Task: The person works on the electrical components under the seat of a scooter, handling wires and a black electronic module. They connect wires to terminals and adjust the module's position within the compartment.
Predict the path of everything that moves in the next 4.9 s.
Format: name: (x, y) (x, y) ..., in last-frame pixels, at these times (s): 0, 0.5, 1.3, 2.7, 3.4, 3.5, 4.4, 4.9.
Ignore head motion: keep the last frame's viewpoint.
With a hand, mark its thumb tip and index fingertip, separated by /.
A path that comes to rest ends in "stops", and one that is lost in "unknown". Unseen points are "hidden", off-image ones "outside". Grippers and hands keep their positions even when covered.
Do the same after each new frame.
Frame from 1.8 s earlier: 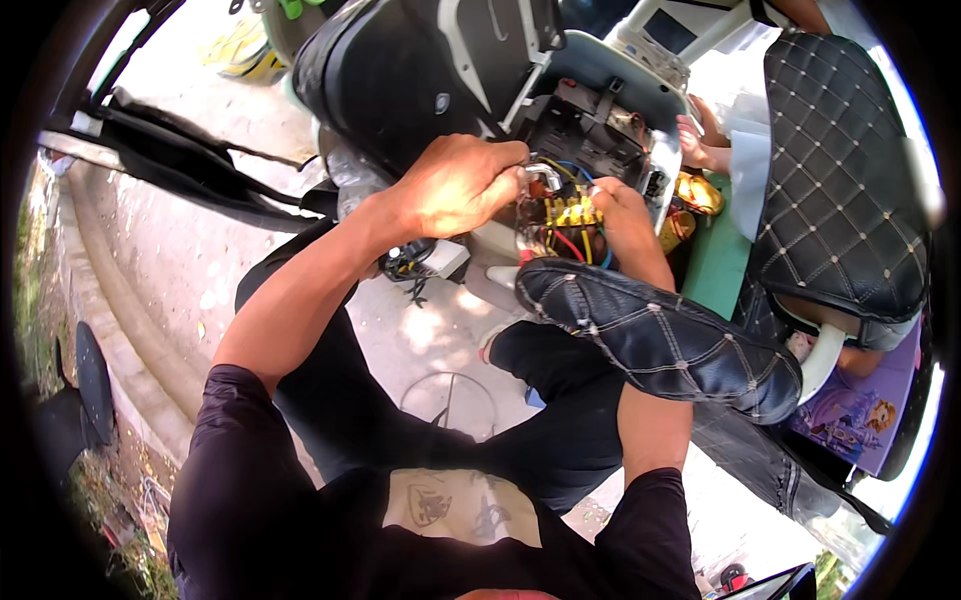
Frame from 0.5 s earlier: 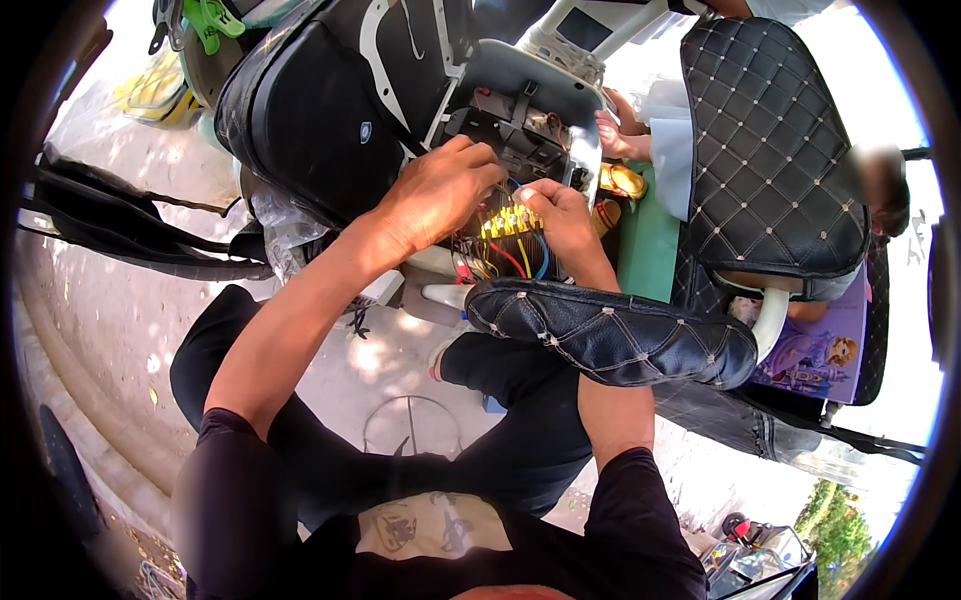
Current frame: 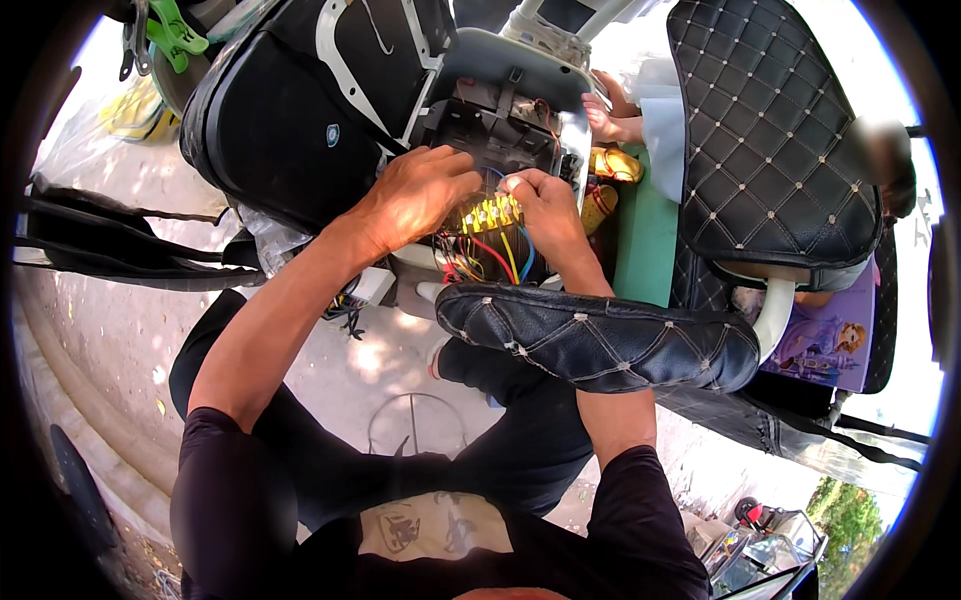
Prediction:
small metal socket wrench: (478, 187) (484, 180) (487, 170) (460, 195) hidden hidden (356, 316) (327, 340)
left hand: (460, 201)/(462, 191) (478, 178)/(487, 163) (482, 168)/(484, 161) (453, 196)/(455, 187) (464, 203)/(470, 196) (465, 203)/(469, 194) (341, 306)/(347, 299) (327, 354)/(330, 344)
right hand: (512, 181)/(504, 189) (499, 198)/(495, 189) (483, 220)/(495, 233) (483, 219)/(491, 229) (487, 215)/(498, 234) (491, 207)/(495, 223) (628, 357)/(630, 339) (671, 413)/(671, 403)

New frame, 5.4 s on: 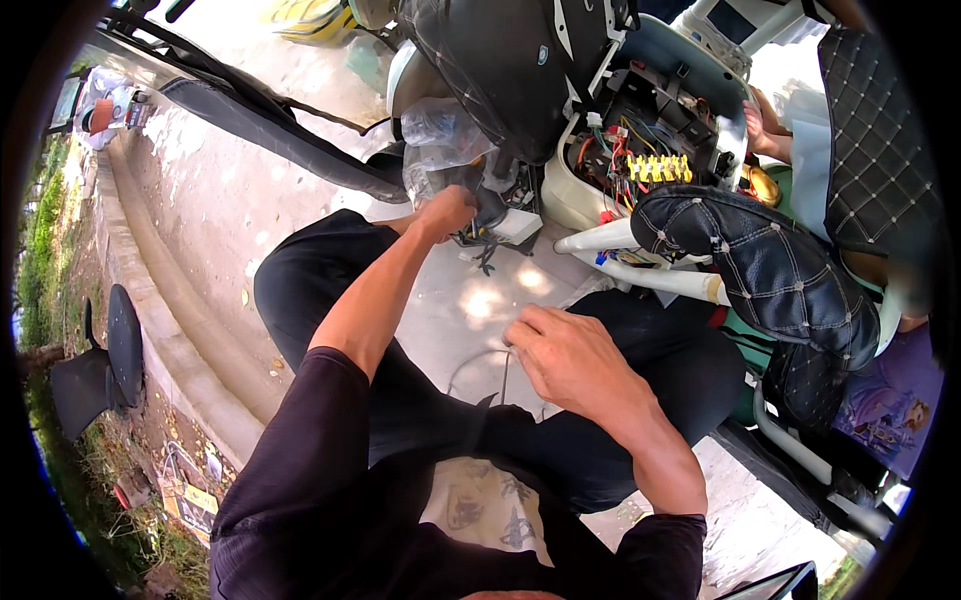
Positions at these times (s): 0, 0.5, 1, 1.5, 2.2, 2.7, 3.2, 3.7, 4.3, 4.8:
roll of black electrical tape: hidden hidden hidden hidden hidden (529, 182) (537, 174) (545, 180) (548, 215) (550, 228)
clear plastic bag: (443, 135) (443, 135) (441, 107) (438, 97) (419, 118) stops
left hand: (469, 215)/(469, 211) (460, 190)/(460, 176) (446, 127)/(437, 98) (449, 138)/(453, 126) (452, 179)/(451, 172) (508, 199)/(517, 188) (510, 193)/(509, 160) (496, 193)/(496, 181) (484, 201)/(482, 196) (508, 231)/(524, 167)
right hand: (529, 353)/(525, 343) (523, 329)/(519, 325) (527, 329)/(521, 322) (535, 323)/(528, 315) (516, 308)/(514, 300) (521, 228)/(540, 189) (536, 216)/(551, 185) (544, 221)/(545, 186) (534, 229)/(548, 208) (568, 210)/(549, 213)

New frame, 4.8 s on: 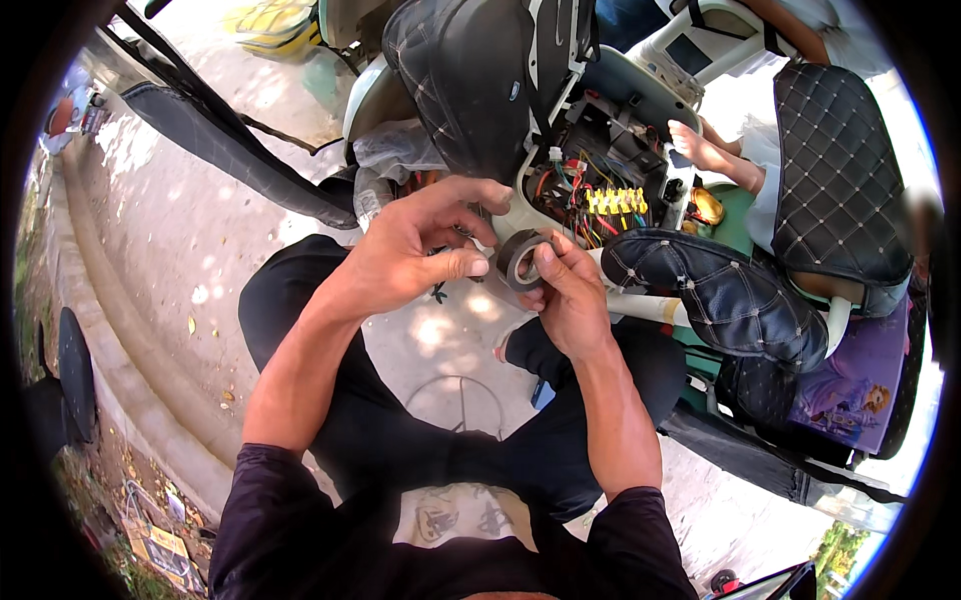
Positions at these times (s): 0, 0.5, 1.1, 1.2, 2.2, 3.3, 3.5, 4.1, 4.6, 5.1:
roll of black electrical tape: (522, 261) (511, 288) (556, 177) (605, 147) (657, 158) hidden hidden hidden hidden hidden
left hand: (490, 267)/(503, 204) (494, 271)/(498, 259) (548, 156)/(563, 145) (597, 123)/(611, 110) (640, 135)/(635, 137) (610, 185)/(598, 181) (610, 186)/(601, 180) (617, 178)/(613, 169) (613, 188)/(617, 184) (601, 185)/(611, 181)
right hand: (541, 245)/(520, 246) (518, 266)/(500, 266) (595, 363)/(581, 338) (670, 364)/(661, 355) (647, 161)/(646, 146) (642, 185)/(634, 188) (643, 184)/(637, 189) (644, 184)/(635, 189) (642, 184)/(636, 189) (628, 190)/(625, 191)

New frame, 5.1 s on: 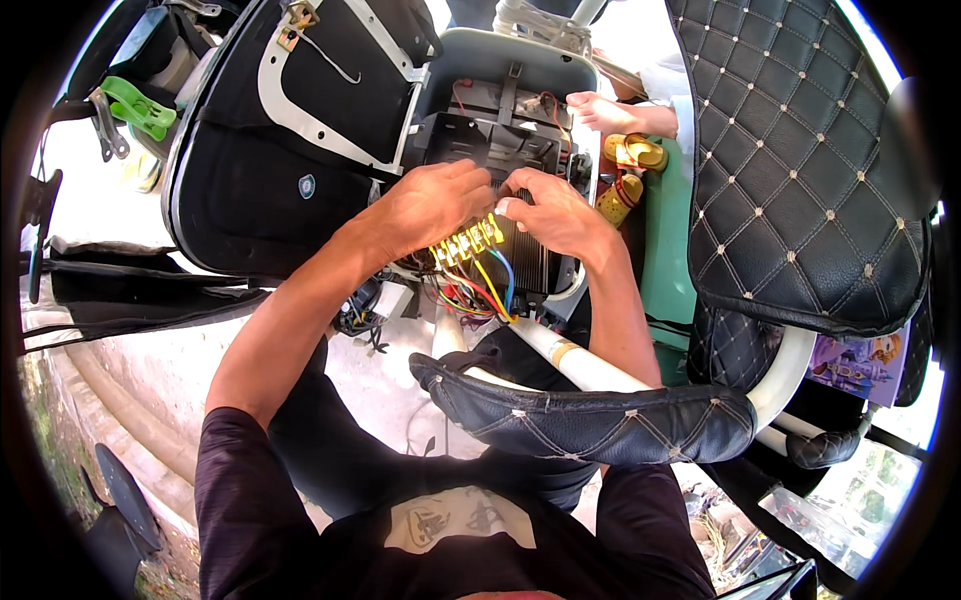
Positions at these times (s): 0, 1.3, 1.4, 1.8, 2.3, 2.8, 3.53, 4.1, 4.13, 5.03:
left hand: (469, 213)/(478, 205) (470, 213)/(474, 205) (466, 213)/(472, 206) (464, 212)/(473, 205) (509, 190)/(494, 175) (522, 192)/(511, 186) (504, 190)/(497, 178) (502, 183)/(495, 179) (502, 184)/(495, 178) (466, 208)/(472, 204)
right hand: (504, 205)/(509, 200) (508, 201)/(516, 189) (512, 199)/(522, 190) (525, 194)/(531, 188) (525, 180)/(529, 172) (543, 182)/(550, 178) (519, 169)/(515, 185) (513, 205)/(521, 207) (507, 216)/(517, 215) (494, 237)/(502, 226)

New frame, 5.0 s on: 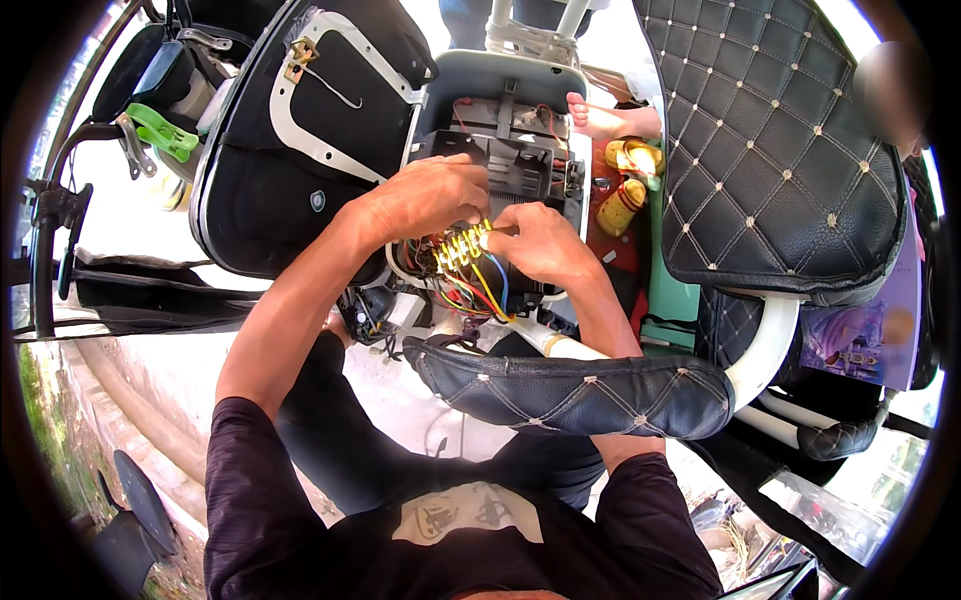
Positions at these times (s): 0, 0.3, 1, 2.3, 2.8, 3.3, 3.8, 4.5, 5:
yellow terminal block with wires: (461, 246) (460, 246) (463, 242) (490, 259) (474, 255) (455, 250) (465, 248) stops
roll of black electrical tape: hidden hidden (475, 202) hidden hidden (450, 196) (454, 198) (460, 208) (493, 180)
left hand: (464, 217)/(470, 213) (458, 221)/(466, 212) (459, 215)/(464, 217) (456, 198)/(461, 198) (446, 207)/(442, 201) (449, 222)/(445, 222) (450, 233)/(458, 214) (459, 238)/(468, 224) (492, 196)/(490, 187)

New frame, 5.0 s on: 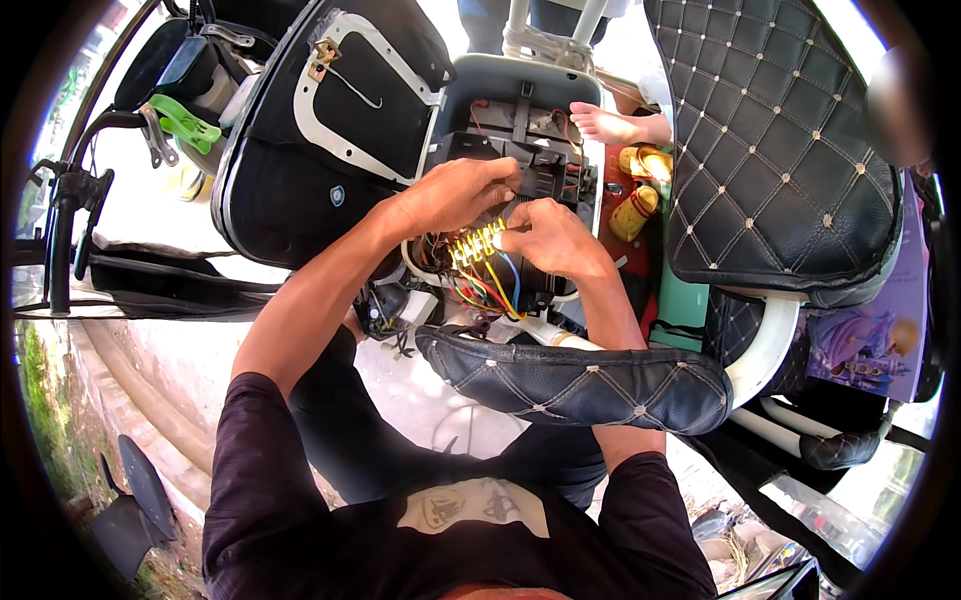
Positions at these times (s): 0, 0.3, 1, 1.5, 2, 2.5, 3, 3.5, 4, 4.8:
roll of black electrical tape: (509, 181) (507, 191) (489, 176) (488, 180) (487, 183) (486, 186) (468, 191) (468, 198) (477, 192) (490, 183)
left hand: (507, 197)/(505, 188) (504, 204)/(509, 197) (488, 204)/(495, 198) (482, 217)/(483, 213) (485, 219)/(480, 211) (466, 221)/(480, 221) (471, 230)/(477, 212) (474, 223)/(475, 213) (465, 221)/(464, 209) (483, 191)/(497, 179)

